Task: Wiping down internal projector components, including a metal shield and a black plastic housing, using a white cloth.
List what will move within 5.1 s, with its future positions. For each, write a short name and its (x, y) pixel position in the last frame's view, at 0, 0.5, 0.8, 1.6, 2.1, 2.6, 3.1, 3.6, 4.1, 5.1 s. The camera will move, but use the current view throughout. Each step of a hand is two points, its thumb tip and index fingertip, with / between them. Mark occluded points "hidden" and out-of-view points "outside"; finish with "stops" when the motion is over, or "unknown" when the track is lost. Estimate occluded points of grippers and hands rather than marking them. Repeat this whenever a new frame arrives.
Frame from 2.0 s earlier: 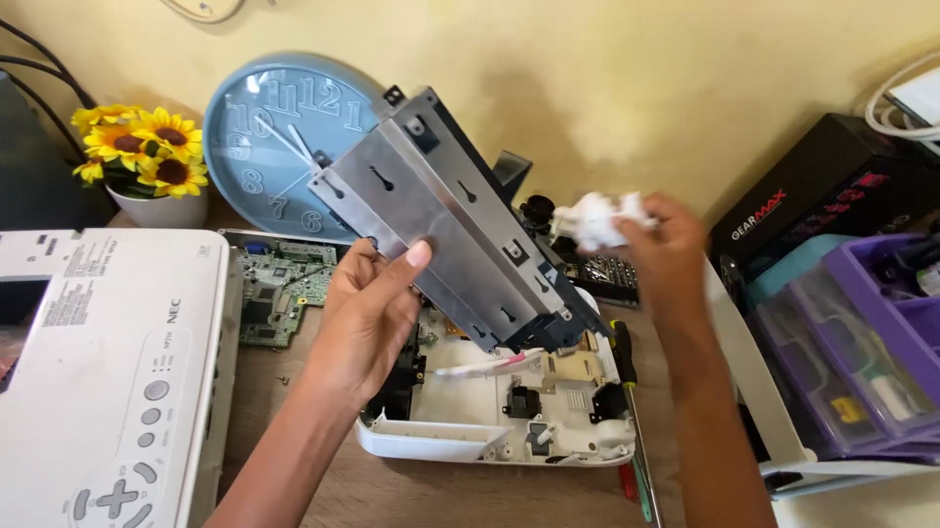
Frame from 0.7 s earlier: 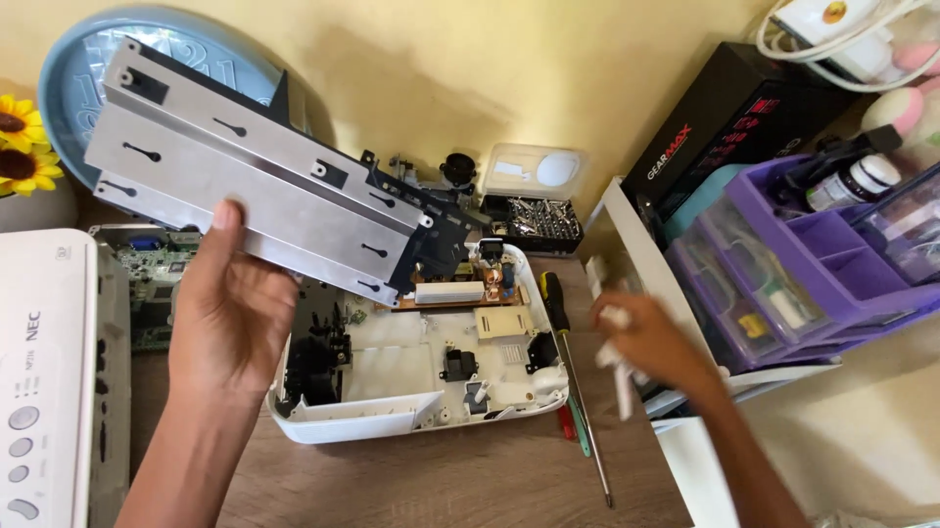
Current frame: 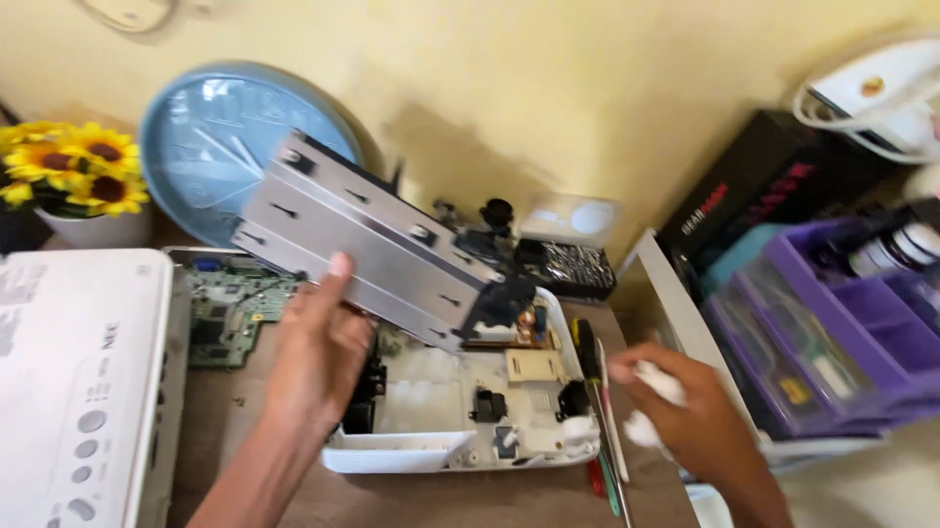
metal shield with black plastic housing: (374, 249) (393, 257) (378, 245) (448, 254) (472, 300) (429, 262) (418, 278) (418, 281) (421, 280) (412, 294)
crumpled white cloth: (651, 399) (454, 287) (415, 329) (567, 265) (570, 291) (540, 265) (500, 253) (457, 306) (441, 319) (414, 351)
left hand: (348, 267)/(357, 285) (411, 309)/(406, 278) (404, 314)/(405, 306) (391, 298)/(388, 251) (392, 342)/(419, 281) (324, 286)/(367, 263) (329, 301)/(339, 299) (331, 309)/(329, 323) (340, 307)/(335, 316) (328, 313)/(331, 318)
right hand: (616, 374)/(608, 376) (461, 306)/(437, 254) (403, 324)/(385, 296) (557, 288)/(529, 214) (566, 313)/(516, 235) (533, 271)/(512, 223) (495, 249)/(499, 227) (448, 309)/(464, 318) (426, 330)/(435, 331) (418, 366)/(395, 340)

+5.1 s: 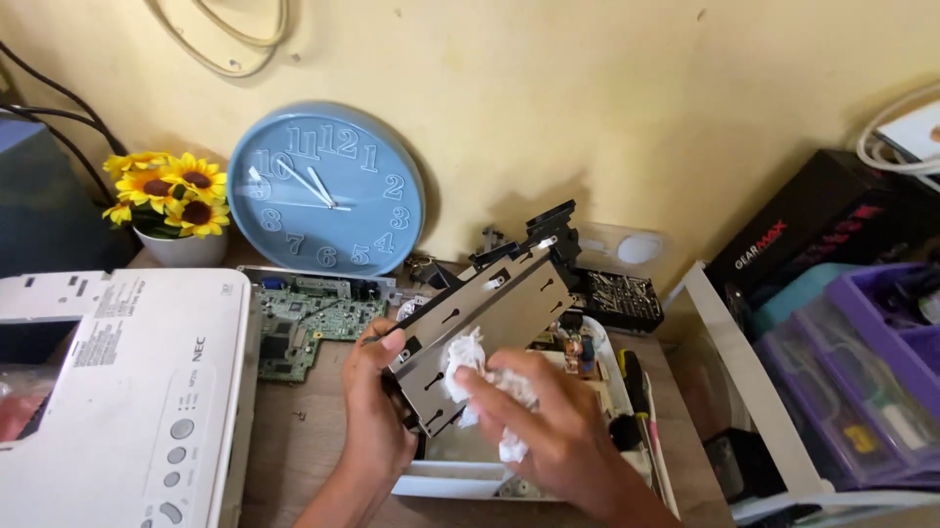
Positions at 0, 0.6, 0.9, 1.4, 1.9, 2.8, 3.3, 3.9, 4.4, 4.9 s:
metal shield with black plastic housing: (477, 326) (491, 351) (495, 350) (501, 354) (496, 351) (491, 349) (495, 352) (486, 333) (480, 333) (467, 318)
crumpled white cloth: (482, 381) (553, 355) (580, 350) (561, 365) (542, 370) (512, 381) (586, 346) (506, 404) (508, 390) (474, 410)
left hand: (401, 341)/(401, 345) (422, 354)/(407, 356) (425, 355)/(408, 356) (436, 361)/(415, 363) (438, 354)/(416, 366) (429, 349)/(413, 360) (426, 355)/(412, 358) (398, 337)/(415, 333) (398, 338)/(407, 342) (391, 334)/(392, 338)
right hand: (483, 396)/(466, 371) (563, 364)/(554, 331) (579, 346)/(582, 312) (560, 361)/(558, 341) (541, 372)/(541, 348) (531, 382)/(522, 353) (586, 337)/(586, 305) (503, 403)/(494, 387) (511, 385)/(503, 368) (465, 402)/(453, 398)

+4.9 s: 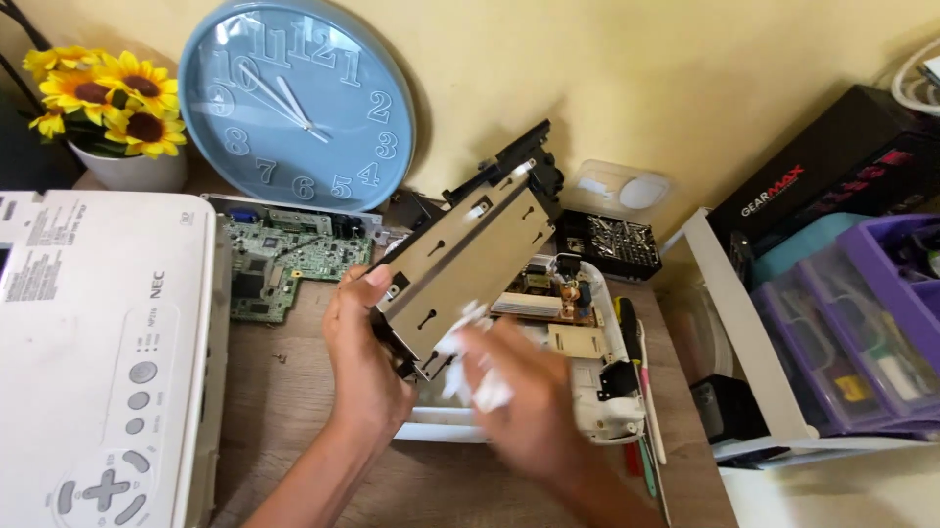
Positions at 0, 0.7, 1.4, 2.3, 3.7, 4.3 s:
metal shield with black plastic housing: (467, 264) (464, 256) (472, 265) (495, 288) (489, 265) (492, 264)
crumpled white cloth: (473, 364) (460, 369) (449, 379) (577, 310) (535, 349) (543, 341)
left hand: (381, 280)/(382, 284) (389, 278)/(369, 309) (383, 269)/(389, 292) (404, 279)/(411, 278) (357, 250)/(398, 258) (360, 244)/(414, 255)
right hand: (462, 355)/(450, 351) (465, 367)/(444, 361) (456, 386)/(428, 378) (575, 298)/(566, 284) (522, 351)/(532, 351) (540, 334)/(539, 331)

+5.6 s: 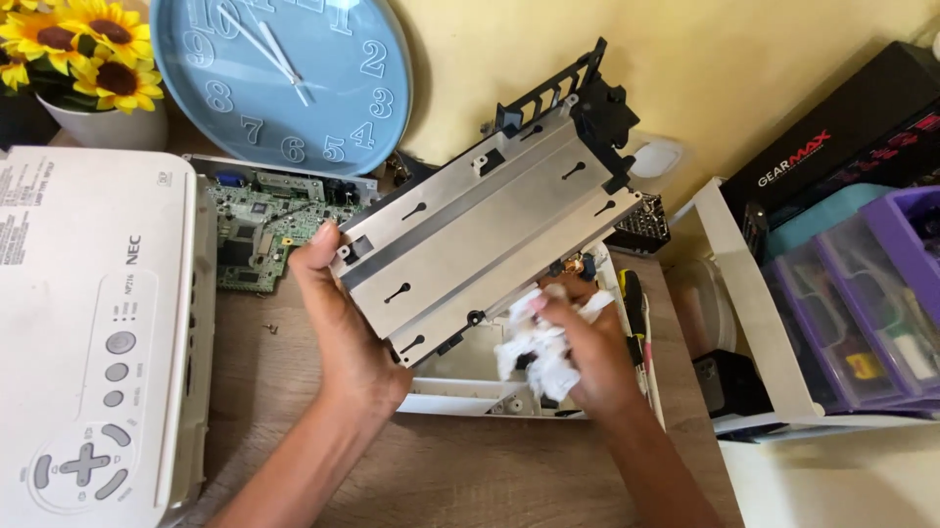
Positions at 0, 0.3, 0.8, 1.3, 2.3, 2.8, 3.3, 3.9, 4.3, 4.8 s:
metal shield with black plastic housing: (482, 232) (483, 232) (478, 239) (476, 240) (483, 246) (486, 244) (487, 244) (491, 260) stops
crumpled white cloth: (543, 345) (550, 346) (515, 364) (599, 281) (616, 278) (614, 279) (607, 296) (616, 290) (612, 266) (721, 282)
left hand: (318, 218)/(384, 201) (322, 222)/(386, 203) (328, 238)/(375, 225) (331, 239)/(382, 219) (336, 242)/(384, 225) (344, 237)/(394, 231) (347, 235)/(396, 226) (372, 247)/(434, 253) (370, 252)/(435, 246) (372, 249)/(429, 245)
right hand: (536, 323)/(536, 311) (539, 319)/(539, 310) (503, 329)/(497, 330) (582, 279)/(583, 265) (621, 259)/(620, 256) (617, 265)/(622, 258) (621, 263)/(624, 254) (609, 259)/(612, 247) (581, 272)/(581, 254) (779, 237)/(776, 232)

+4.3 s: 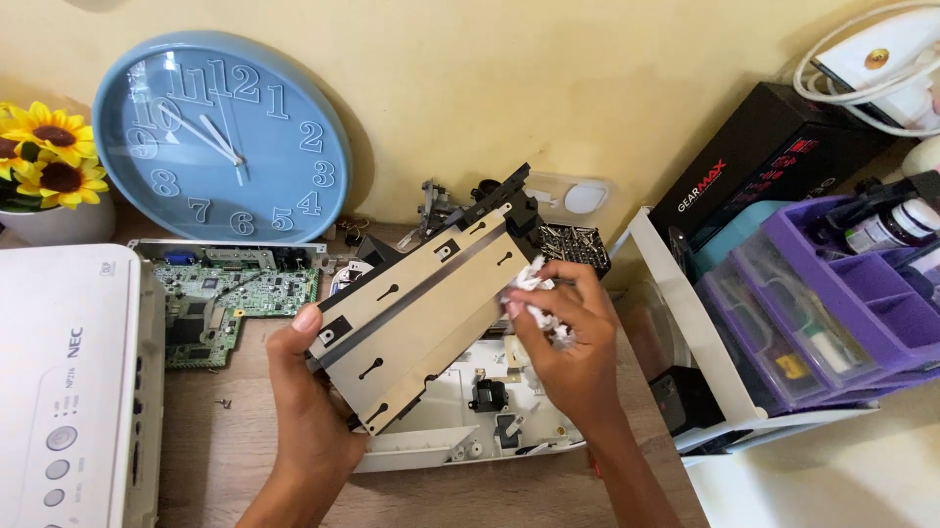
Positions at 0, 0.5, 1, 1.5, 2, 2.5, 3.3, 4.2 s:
metal shield with black plastic housing: (426, 308) (426, 314) (429, 312) (431, 314) (430, 311) (425, 311) (443, 326) (440, 324)
crumpled white cloth: (538, 301) (641, 302) (595, 262) (609, 222) (566, 302) (496, 333) (472, 378) (404, 449)
left hand: (308, 315)/(374, 301) (309, 313)/(369, 301) (315, 312)/(366, 309) (318, 311)/(375, 298) (315, 311)/(383, 299) (315, 312)/(364, 289) (344, 330)/(341, 337) (356, 340)/(344, 345)
right hand: (511, 309)/(509, 293) (681, 257)/(678, 253) (614, 221)/(608, 221) (617, 202)/(614, 197) (565, 293)/(565, 276) (496, 342)/(489, 312) (460, 371)/(460, 360) (394, 432)/(403, 436)

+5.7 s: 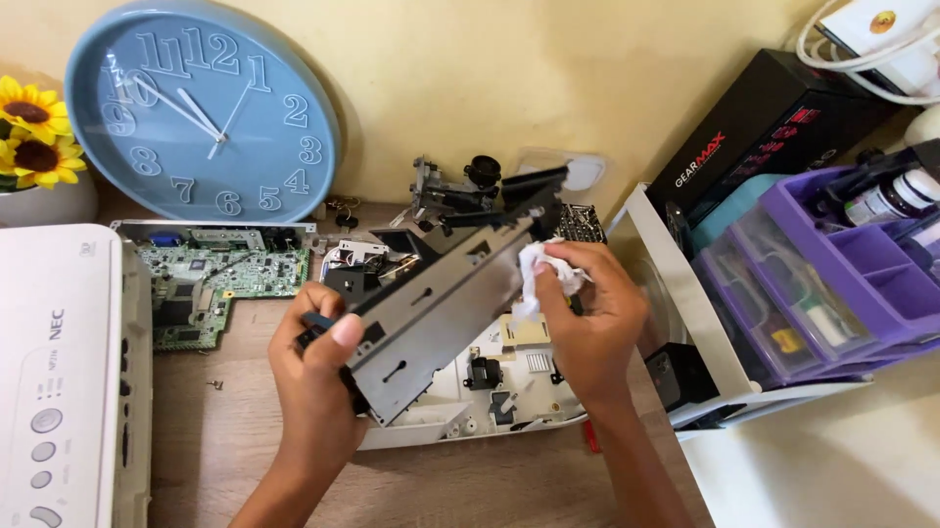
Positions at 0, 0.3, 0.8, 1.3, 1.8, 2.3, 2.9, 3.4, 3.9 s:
metal shield with black plastic housing: (445, 305) (443, 321) (446, 303) (443, 314) (449, 328) (442, 325) (448, 295) (440, 326) (452, 327)
crumpled white cloth: (540, 276) (524, 300) (437, 371) (472, 351) (541, 284) (499, 307) (419, 399) (506, 302) (547, 282)
left hand: (355, 325)/(330, 331) (387, 337)/(343, 341) (404, 331)/(353, 343) (403, 335)/(354, 339) (396, 335)/(348, 343) (405, 334)/(348, 346) (404, 329)/(352, 343) (393, 334)/(341, 346) (381, 338)/(336, 342)
right hand: (543, 266)/(541, 251) (518, 286)/(516, 283) (424, 361)/(437, 342) (456, 347)/(483, 316) (535, 272)/(555, 262) (492, 296)/(517, 271) (402, 393)/(425, 368) (501, 296)/(523, 274) (537, 268)/(566, 245)

